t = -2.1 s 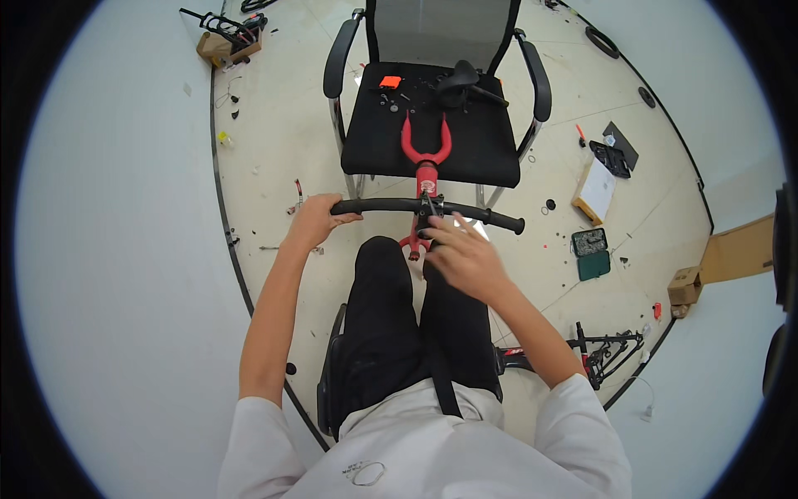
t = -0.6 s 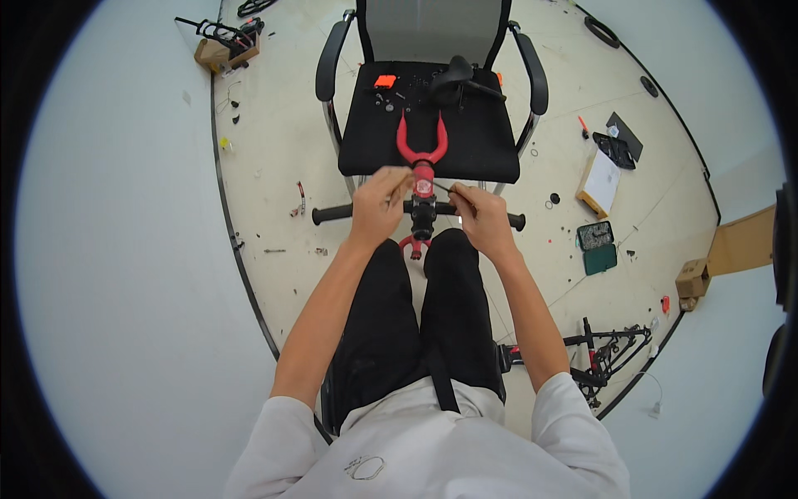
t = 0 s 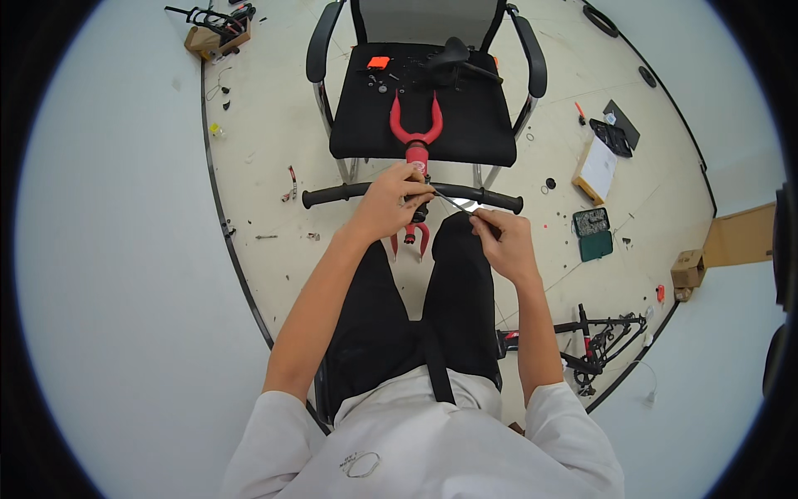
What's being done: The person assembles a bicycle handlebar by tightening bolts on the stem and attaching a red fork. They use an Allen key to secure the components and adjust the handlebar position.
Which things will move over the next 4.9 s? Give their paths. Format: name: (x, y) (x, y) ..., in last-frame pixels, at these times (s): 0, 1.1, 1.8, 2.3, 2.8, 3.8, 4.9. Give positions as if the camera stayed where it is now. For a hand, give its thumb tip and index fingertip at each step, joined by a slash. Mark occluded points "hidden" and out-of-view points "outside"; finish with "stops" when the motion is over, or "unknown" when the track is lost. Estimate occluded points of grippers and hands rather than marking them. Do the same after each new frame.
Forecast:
Allen key: (454, 203) (437, 215) (421, 219) (408, 216) (423, 223) (433, 218) hidden
left hand: (428, 200)/(431, 191) (420, 196)/(430, 189) (415, 201)/(428, 195) (413, 200)/(427, 192) (428, 205)/(437, 193) (424, 206)/(420, 183) (433, 182)/(456, 157)
right hand: (475, 220)/(474, 214) (442, 238)/(445, 240) (409, 237)/(411, 249) (396, 223)/(398, 233) (413, 243)/(423, 248) (445, 258)/(436, 248) (431, 203)/(440, 185)

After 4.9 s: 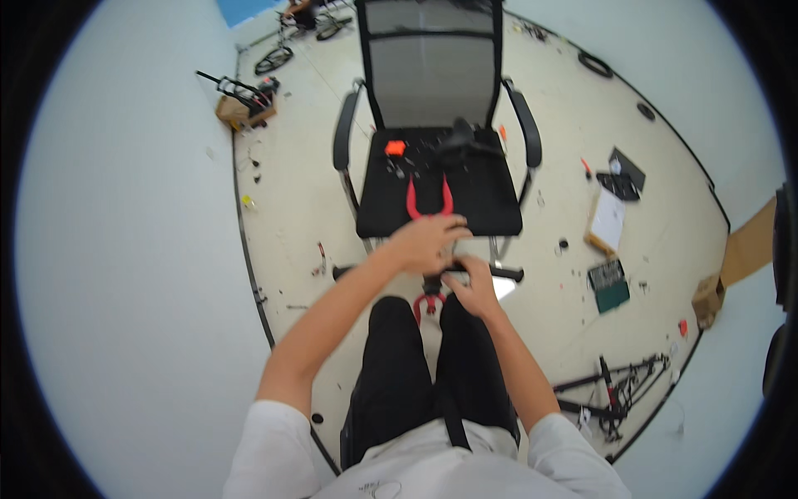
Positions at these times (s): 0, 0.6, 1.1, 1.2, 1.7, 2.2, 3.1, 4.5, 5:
Allen key: hidden (442, 252) (418, 279) (425, 289) (454, 296) (455, 280) (456, 249) (460, 276) (452, 274)
left hand: (444, 258)/(463, 235) (433, 237)/(438, 231) (399, 294)/(391, 295) (414, 312)/(406, 314) (454, 319)/(444, 318) (397, 261)/(383, 255) (394, 263)/(387, 260) (434, 271)/(431, 256) (438, 272)/(435, 266)
right hand: (444, 277)/(451, 261) (428, 281)/(448, 272) (417, 280)/(438, 263) (416, 281)/(437, 264) (460, 282)/(459, 278) (457, 293)/(456, 289) (470, 229)/(477, 225) (477, 288)/(469, 282) (467, 285)/(465, 280)

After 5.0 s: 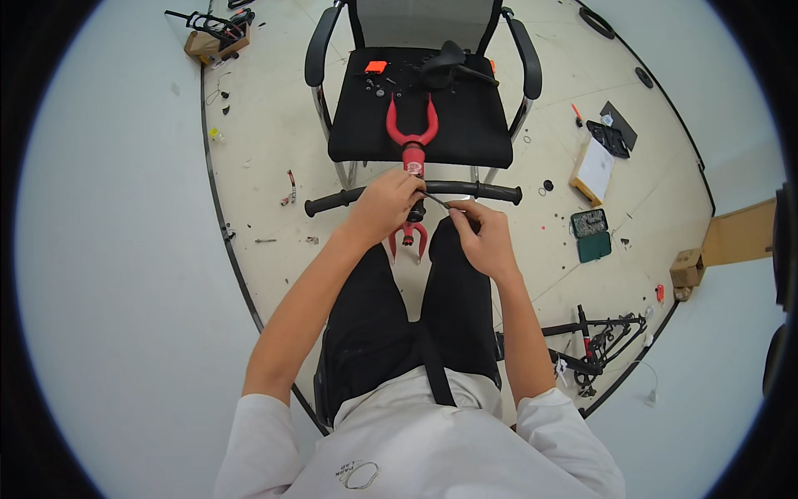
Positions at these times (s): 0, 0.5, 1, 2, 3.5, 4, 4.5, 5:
Allen key: (438, 200) (454, 201) (447, 205) (437, 168) (445, 202) (445, 186) (426, 190) (424, 197)
left hand: (422, 197)/(419, 190) (437, 197)/(437, 190) (429, 208)/(423, 180) (432, 208)/(423, 177) (424, 199)/(426, 185) (433, 187)/(430, 180) (410, 192)/(415, 184) (409, 194)/(414, 187)
right hand: (455, 213)/(452, 208) (470, 212)/(458, 214) (464, 216)/(450, 221) (433, 141)/(435, 143) (461, 216)/(457, 210) (451, 205)/(452, 204) (439, 204)/(442, 204) (432, 212)/(431, 212)

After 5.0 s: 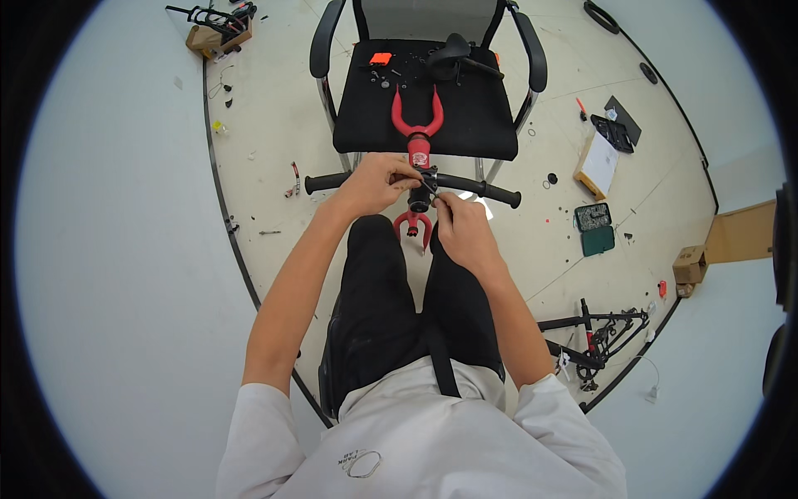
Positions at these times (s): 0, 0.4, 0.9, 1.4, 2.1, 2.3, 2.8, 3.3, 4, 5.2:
Allen key: (430, 188) (427, 188) (423, 195) (435, 206) (447, 207) (448, 208) (448, 184) (425, 153) hidden (436, 194)
left hand: (416, 185)/(421, 178) (412, 182)/(417, 177) (412, 188)/(415, 167) (422, 196)/(412, 175) (447, 193)/(418, 169) (457, 193)/(420, 173) (442, 191)/(411, 181) (441, 193)/(413, 178) (365, 192)/(339, 187) (410, 187)/(403, 171)
right hand: (439, 203)/(438, 203) (431, 205)/(431, 203) (427, 211)/(422, 205) (447, 229)/(446, 222) (462, 236)/(474, 186) (462, 239)/(479, 175) (476, 192)/(470, 174) (433, 135)/(436, 131) (413, 145)/(422, 149) (465, 216)/(463, 209)

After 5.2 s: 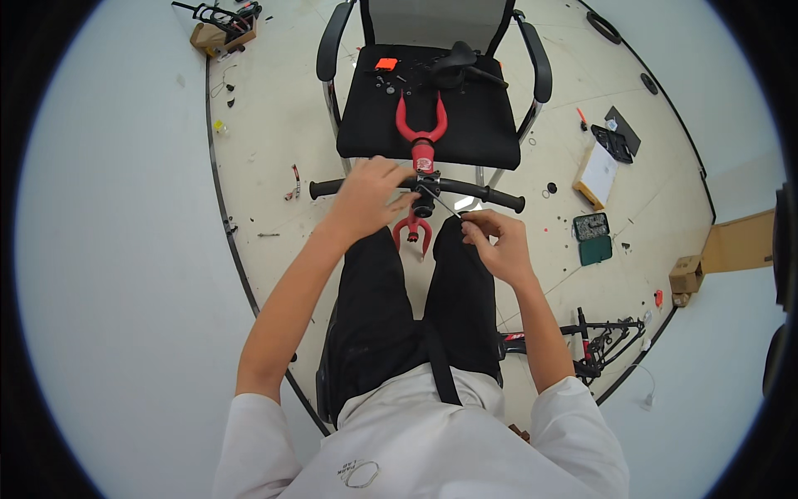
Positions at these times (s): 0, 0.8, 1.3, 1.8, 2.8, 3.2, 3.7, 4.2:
Allen key: (440, 202) (440, 212) (440, 218) (424, 216) (433, 298) (430, 286) (455, 249) (427, 150)
left hand: (414, 194)/(409, 178) (371, 199)/(372, 189) (405, 221)/(404, 213) (412, 191)/(415, 183) (416, 294)/(413, 287) (410, 298)/(401, 295) (409, 226)/(408, 220) (414, 142)/(411, 136)
right hand: (469, 224)/(466, 218) (380, 175)/(371, 168) (455, 215)/(448, 207) (432, 237)/(430, 234) (452, 305)/(450, 301) (456, 281)/(452, 277) (465, 256)/(461, 252) (436, 172)/(438, 167)

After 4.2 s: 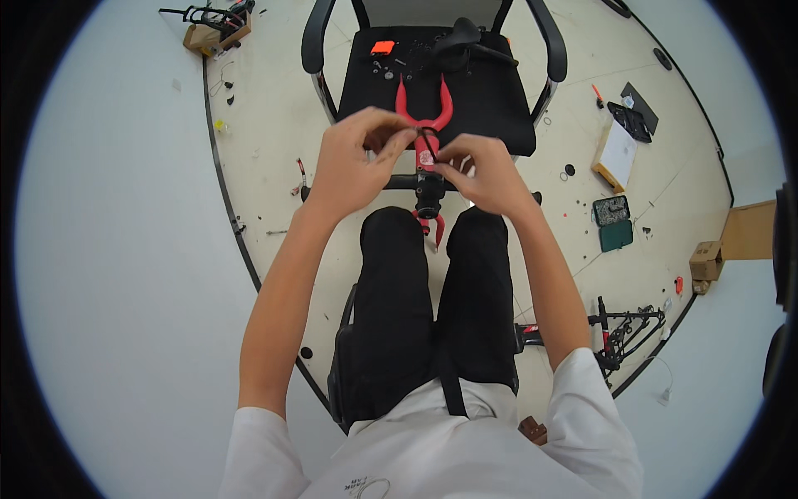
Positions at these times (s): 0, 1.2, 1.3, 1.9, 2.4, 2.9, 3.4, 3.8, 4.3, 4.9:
Allen key: (429, 145) (438, 122) (431, 123) (424, 124) (442, 121) (462, 124) (453, 127) (454, 126) (459, 127) (463, 141)
left hand: (411, 138)/(408, 131) (432, 142)/(435, 128) (430, 140)/(431, 127) (429, 135)/(425, 126) (432, 127)/(432, 115) (454, 133)/(453, 124) (455, 139)/(448, 130) (455, 136)/(453, 125) (455, 137)/(459, 125) (461, 157)/(464, 144)
right hand: (441, 168)/(444, 161) (431, 160)/(425, 157) (430, 160)/(425, 156) (426, 157)/(423, 150) (430, 153)/(430, 146) (451, 157)/(450, 150) (450, 160)/(444, 152) (446, 158)/(440, 149) (447, 156)/(440, 147) (451, 175)/(448, 168)

